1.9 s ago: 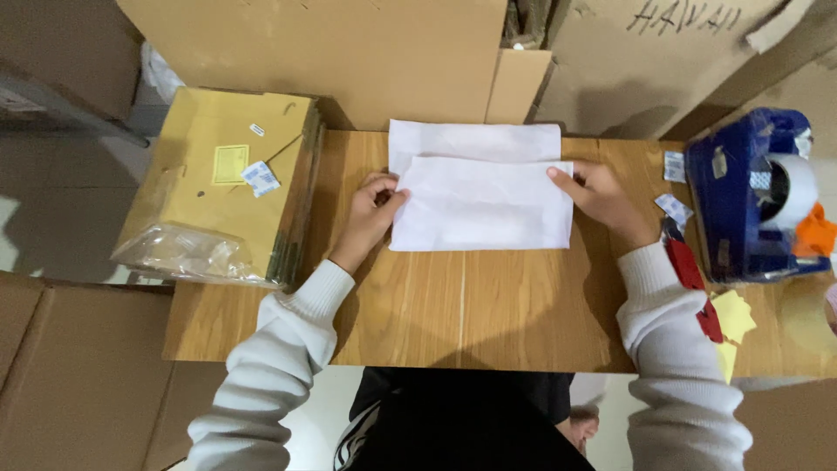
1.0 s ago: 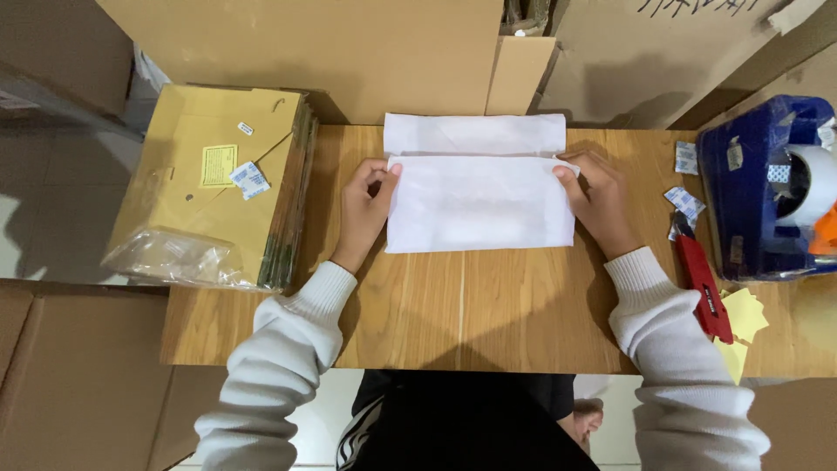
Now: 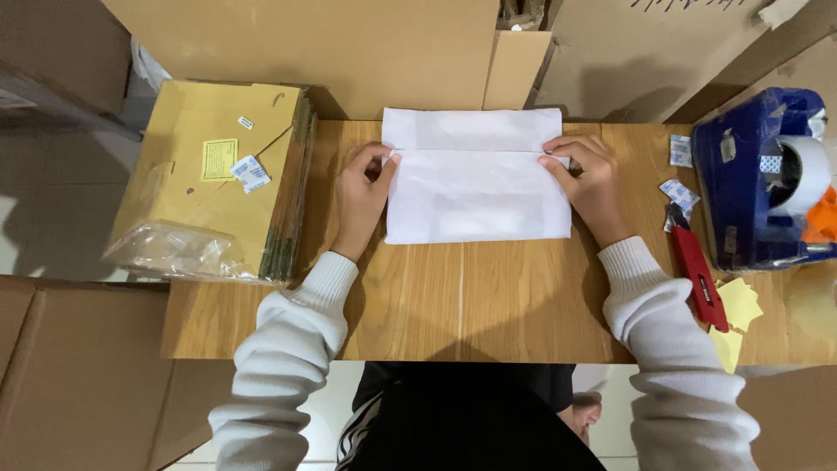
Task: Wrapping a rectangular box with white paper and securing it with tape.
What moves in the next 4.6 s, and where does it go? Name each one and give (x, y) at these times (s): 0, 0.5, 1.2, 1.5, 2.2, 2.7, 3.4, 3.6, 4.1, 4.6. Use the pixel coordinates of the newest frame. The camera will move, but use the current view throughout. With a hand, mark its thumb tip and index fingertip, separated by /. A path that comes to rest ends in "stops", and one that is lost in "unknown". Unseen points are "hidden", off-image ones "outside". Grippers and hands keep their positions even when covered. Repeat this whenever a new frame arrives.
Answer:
box wrapped in white paper: (476, 178) (476, 177) (475, 178) (473, 177) (472, 192) (437, 238) (425, 246) stops
left hand: (394, 156)/(392, 154) (392, 156)/(390, 160) (391, 150)/(378, 150) (391, 146)/(383, 147) (428, 197)/(416, 173) (443, 210)/(428, 168) (442, 209)/(442, 172) (444, 209)/(442, 171) (454, 211)/(443, 171) (453, 210)/(442, 165)
right hand: (540, 156)/(549, 159) (543, 148)/(554, 158) (538, 157)/(550, 115) (537, 165)/(553, 115) (534, 198)/(558, 158) (476, 296)/(510, 262) (460, 257)/(465, 215) (433, 270)/(434, 224) (387, 311)/(385, 262) (366, 355)/(376, 336)

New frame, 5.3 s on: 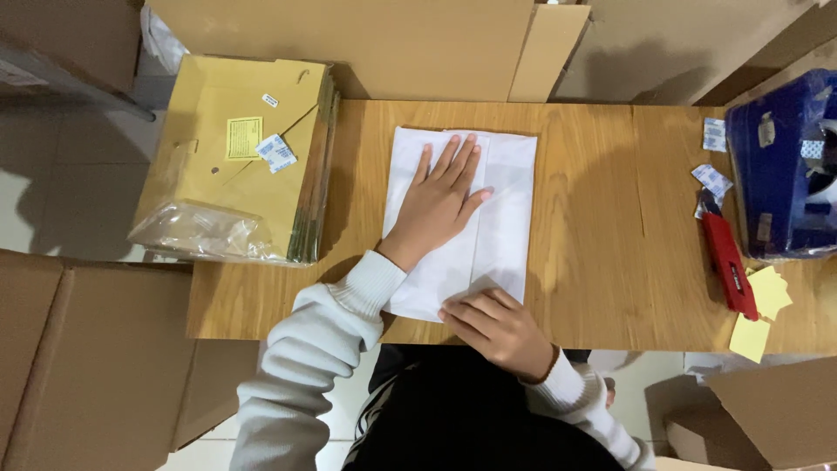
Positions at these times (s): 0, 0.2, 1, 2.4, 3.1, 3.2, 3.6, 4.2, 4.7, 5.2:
piece of clear tape: hidden hidden hidden outside outside outside outside (817, 254) (769, 255) (491, 209)
left hand: (487, 193)/(477, 146) (487, 194)/(477, 147) (487, 203)/(481, 152) (489, 205)/(485, 153) (489, 207)/(486, 153) (489, 206)/(486, 152) (488, 205)/(484, 152) (487, 205)/(482, 151) (468, 190)/(477, 152) (471, 198)/(475, 160)
right hand: (455, 318)/(444, 311) (467, 337)/(446, 318) outside outside outside outside outside outside/(819, 271) (782, 258)/(769, 262) (503, 215)/(510, 231)

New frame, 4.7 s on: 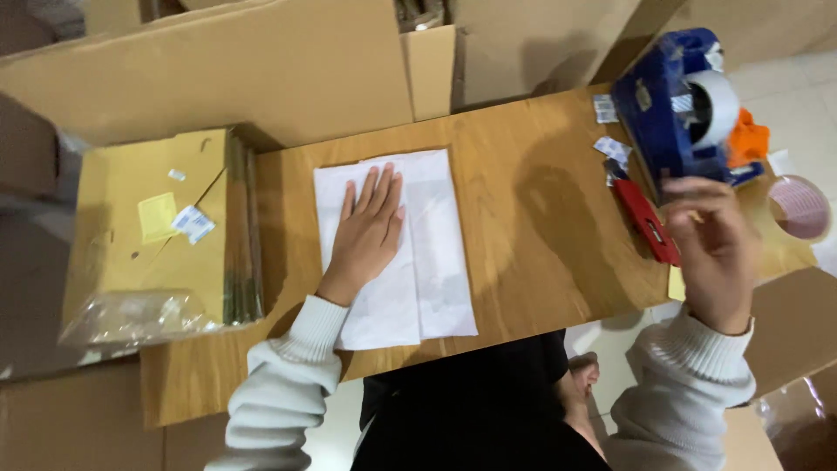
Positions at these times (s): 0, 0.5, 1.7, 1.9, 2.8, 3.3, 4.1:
piece of clear tape: (666, 207) (418, 225) (408, 220) (409, 233) (408, 239) stops
left hand: (399, 212)/(398, 174) (406, 218)/(400, 182) (409, 224)/(396, 215) (410, 239)/(396, 214) (406, 244)/(392, 218) (410, 249)/(389, 218) (394, 219)/(385, 205)
right hand: (677, 207)/(669, 213) (431, 228)/(442, 241) (417, 234)/(439, 241) (415, 235)/(436, 243) (415, 240)/(454, 238) (420, 227)/(444, 190) (440, 279)/(435, 232)

